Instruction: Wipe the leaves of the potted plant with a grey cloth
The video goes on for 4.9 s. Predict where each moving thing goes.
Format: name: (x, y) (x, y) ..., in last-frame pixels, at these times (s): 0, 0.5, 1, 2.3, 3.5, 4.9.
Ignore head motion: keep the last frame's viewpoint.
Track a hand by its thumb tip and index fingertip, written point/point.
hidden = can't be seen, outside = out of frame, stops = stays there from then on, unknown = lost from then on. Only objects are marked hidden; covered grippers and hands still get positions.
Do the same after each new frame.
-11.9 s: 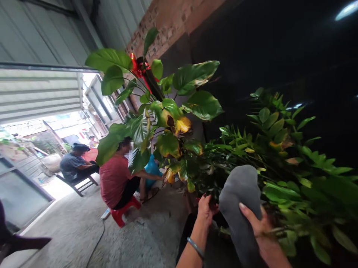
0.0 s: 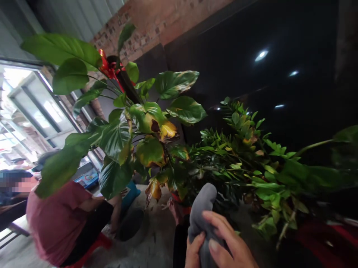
grey cloth: (202, 220) (185, 186) (198, 202) (220, 227) (178, 197) (188, 216)

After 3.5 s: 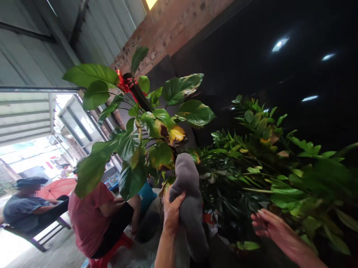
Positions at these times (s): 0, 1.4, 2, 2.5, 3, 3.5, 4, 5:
grey cloth: (190, 201) (201, 222) (197, 217) (201, 222) (209, 222) (236, 225) (230, 229) (225, 236)
left hand: (186, 190)/(181, 185) (196, 223)/(191, 213) (193, 207)/(189, 199) (191, 220)/(185, 211) (197, 227)/(193, 207) (221, 226)/(217, 206) (223, 225)/(222, 208) (216, 234)/(215, 214)
right hand: (256, 213)/(257, 214) (257, 215)/(260, 217) (256, 213)/(261, 219) (258, 215)/(263, 219) (259, 215)/(262, 216) (262, 219)/(266, 221) (262, 216)/(263, 217) (263, 217)/(269, 219)

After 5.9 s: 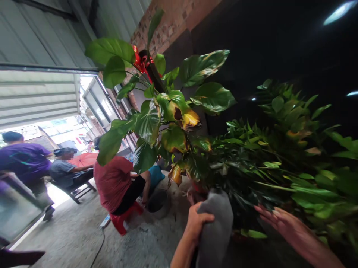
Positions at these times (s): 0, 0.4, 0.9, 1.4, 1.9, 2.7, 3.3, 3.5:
grey cloth: (217, 225) (206, 189) (216, 202) (221, 193) (221, 181) (227, 220) (208, 219) (212, 199)
left hand: (212, 214)/(211, 205) (205, 180)/(200, 174) (211, 194)/(204, 182) (215, 193)/(211, 177) (215, 183)/(214, 172) (211, 215)/(216, 201) (204, 205)/(201, 197) (208, 189)/(204, 184)
right hand: (275, 214)/(274, 215) (271, 208)/(272, 214) (270, 207)/(269, 210) (269, 206)/(268, 209) (270, 206)/(271, 209) (272, 209)/(276, 213) (272, 209)/(275, 212) (269, 209)/(272, 211)

